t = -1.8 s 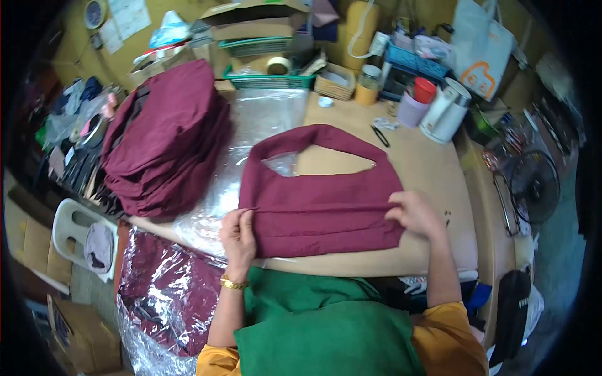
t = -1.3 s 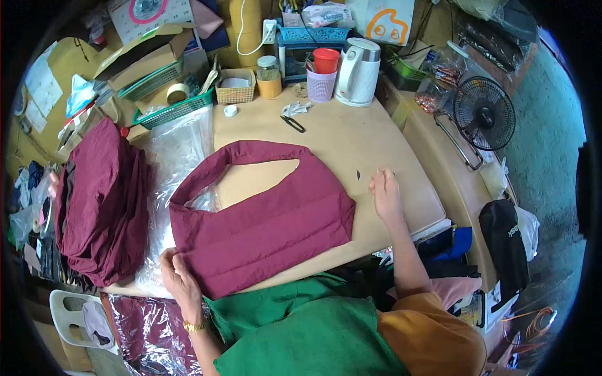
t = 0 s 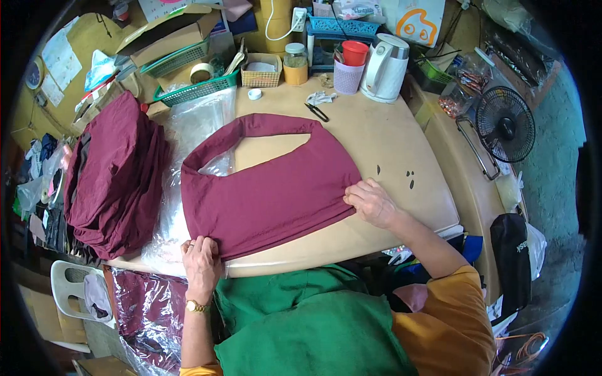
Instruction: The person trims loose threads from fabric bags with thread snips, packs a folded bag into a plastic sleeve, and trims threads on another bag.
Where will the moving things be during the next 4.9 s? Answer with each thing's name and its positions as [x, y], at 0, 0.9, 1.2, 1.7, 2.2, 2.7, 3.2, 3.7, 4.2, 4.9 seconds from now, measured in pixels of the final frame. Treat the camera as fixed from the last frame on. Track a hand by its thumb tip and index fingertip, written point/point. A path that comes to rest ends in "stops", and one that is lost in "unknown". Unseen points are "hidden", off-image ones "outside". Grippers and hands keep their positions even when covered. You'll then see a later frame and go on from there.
maroon fabric shoulder bag: [271, 205] [268, 195] [271, 209] [266, 209] [283, 204] [282, 225] [275, 228] [274, 226] [266, 220] [271, 231]
small white rag: [321, 98] [321, 98] [321, 98] [321, 98] [321, 98] [306, 99] [258, 187] [264, 188] [252, 92] [265, 95]
left hand: [213, 255]/[213, 251] [237, 223]/[219, 199] [202, 256]/[181, 228] [243, 202]/[224, 174] [291, 209]/[272, 175] [305, 245]/[285, 201] [303, 243]/[280, 201] [303, 243]/[279, 200] [301, 241]/[279, 198] [300, 250]/[275, 205]

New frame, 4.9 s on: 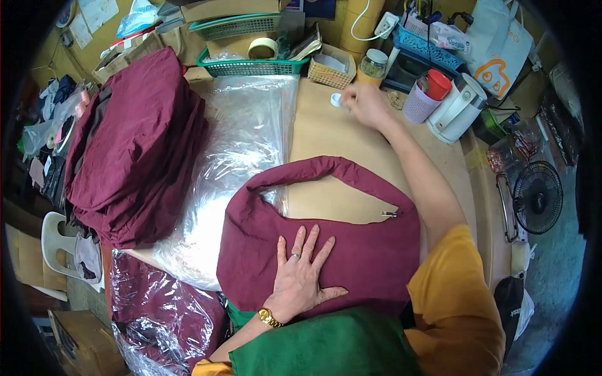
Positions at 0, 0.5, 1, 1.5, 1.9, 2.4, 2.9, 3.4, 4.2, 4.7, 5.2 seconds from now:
maroon fabric shoulder bag: [322, 265] [321, 267] [318, 265] [318, 267] [316, 268] [317, 267] [318, 267] [322, 269] [329, 275] stops
small white rag: [343, 103] [321, 225] [314, 221] [328, 226] [326, 228] [328, 225] [306, 223] [325, 225] [353, 210] [323, 235] [321, 238]
right hand: [345, 105]/[344, 103] [328, 226]/[324, 226] [321, 222]/[318, 224] [337, 230]/[333, 227] [333, 232]/[332, 230] [336, 227]/[333, 226] [316, 224]/[314, 221] [328, 226]/[328, 224] [353, 213]/[352, 212] [327, 234]/[327, 237] [329, 238]/[327, 240]

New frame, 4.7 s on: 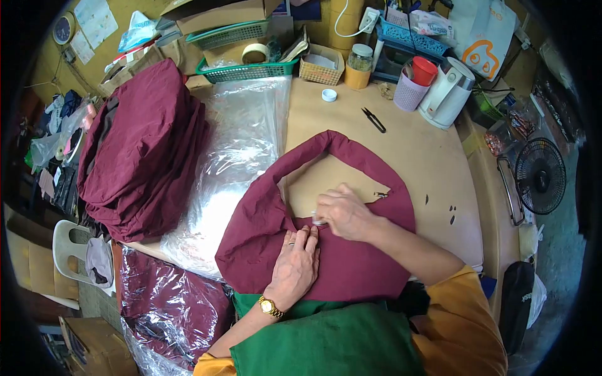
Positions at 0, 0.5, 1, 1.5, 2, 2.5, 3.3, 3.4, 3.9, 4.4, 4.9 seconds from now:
small white rag: [317, 219] [315, 222] [331, 219] [312, 223] [320, 222] [331, 215] [325, 207] [319, 206] [330, 236] stops
left hand: [317, 251]/[313, 227] [317, 250]/[313, 227] [316, 249]/[311, 228] [316, 251]/[312, 228] [316, 252]/[311, 229] [306, 235]/[306, 221] [304, 208]/[300, 206] stops
right hand: [321, 218]/[321, 220] [323, 221]/[321, 224] [336, 219]/[332, 221] [321, 221]/[318, 223] [330, 224]/[325, 224] [340, 214]/[335, 215] [324, 208]/[324, 203] [317, 203]/[319, 201] [316, 204]/[320, 201] [329, 183]/[330, 184] [345, 155]/[344, 162]

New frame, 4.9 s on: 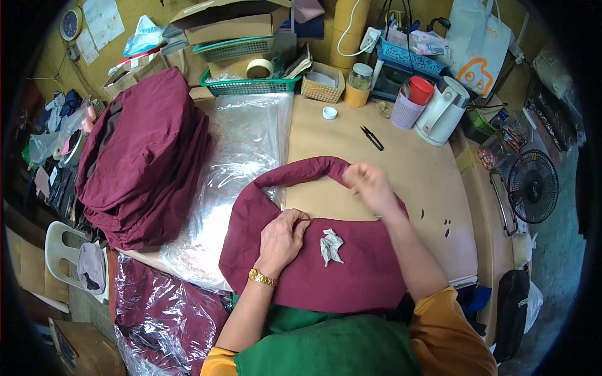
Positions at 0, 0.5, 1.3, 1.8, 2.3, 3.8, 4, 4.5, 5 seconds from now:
black thread snips: [373, 138] [366, 131] [339, 219] [334, 223] [344, 217] [335, 217] [341, 221] [336, 225] [335, 226]
left hand: [307, 222]/[304, 220] [308, 231]/[311, 217] [319, 215]/[315, 216] [319, 215]/[313, 214] [319, 221]/[316, 217] [315, 212]/[313, 211] [320, 223]/[319, 219] [320, 216]/[314, 216] [319, 217]/[314, 216]
right hand: [347, 172]/[345, 178] [370, 137]/[373, 138] [338, 225]/[342, 216] [334, 229]/[342, 217] [341, 222]/[349, 211] [336, 221]/[344, 214] [337, 224]/[344, 216] [334, 227]/[344, 221] [331, 227]/[343, 221]

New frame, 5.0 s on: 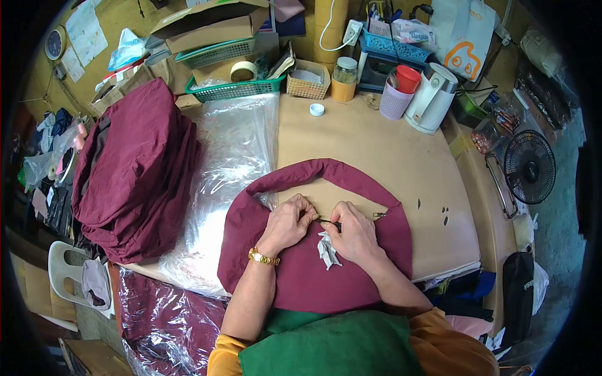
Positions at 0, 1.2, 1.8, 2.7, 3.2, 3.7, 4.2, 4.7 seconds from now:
maroon fabric shoulder bag: [317, 266] [320, 267] [324, 274] [329, 266] [337, 268] [334, 269] stops
small white rag: [327, 250] [302, 232] [347, 232] [319, 168] [327, 187] [299, 202] [287, 225] [306, 200]
black thread snips: [330, 223] [387, 169] stops
left hand: [313, 215]/[308, 215] [336, 276]/[316, 239] [331, 276]/[316, 234] [272, 214]/[278, 203] [301, 233]/[287, 210] [298, 233]/[282, 206] [293, 235]/[279, 208] [299, 232]/[272, 207]
right hand: [326, 225]/[337, 218] [309, 233]/[304, 230] [355, 230]/[349, 229] [321, 166]/[322, 164] [332, 183]/[329, 179] [300, 198]/[298, 198] [294, 223]/[294, 222] [305, 195]/[303, 195]

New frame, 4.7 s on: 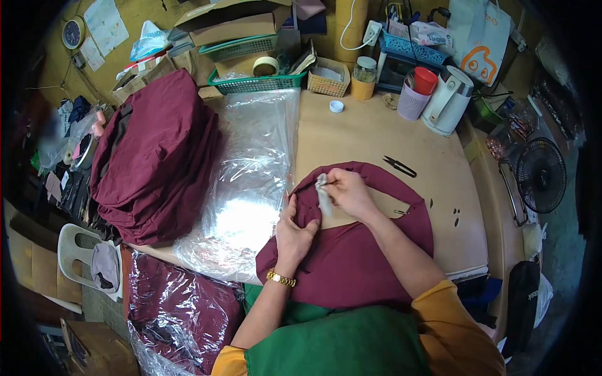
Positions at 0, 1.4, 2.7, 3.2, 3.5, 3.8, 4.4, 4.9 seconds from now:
maroon fabric shoulder bag: [346, 265] [337, 263] [308, 271] [307, 272] [308, 269] [324, 251] [343, 229] [343, 230]
small white rag: [323, 192] hidden [348, 208] [343, 192] [392, 175] [372, 143] [372, 143] hidden
black thread snips: [400, 166] [400, 166] [400, 166] [400, 166] [400, 166] [372, 130] [380, 117] [380, 117]
left hand: [314, 222]/[289, 197] [380, 228]/[384, 208] [345, 236]/[343, 213] [345, 236]/[346, 218] [355, 231]/[349, 213] [371, 204]/[364, 193] [341, 219]/[334, 192] [272, 272]/[279, 273]
right hand: [322, 187]/[320, 187] [376, 171]/[379, 164] [352, 205]/[355, 205] [350, 193]/[352, 193] [393, 175]/[395, 172] [373, 146]/[374, 137] [383, 231]/[383, 201] [414, 249]/[417, 249]

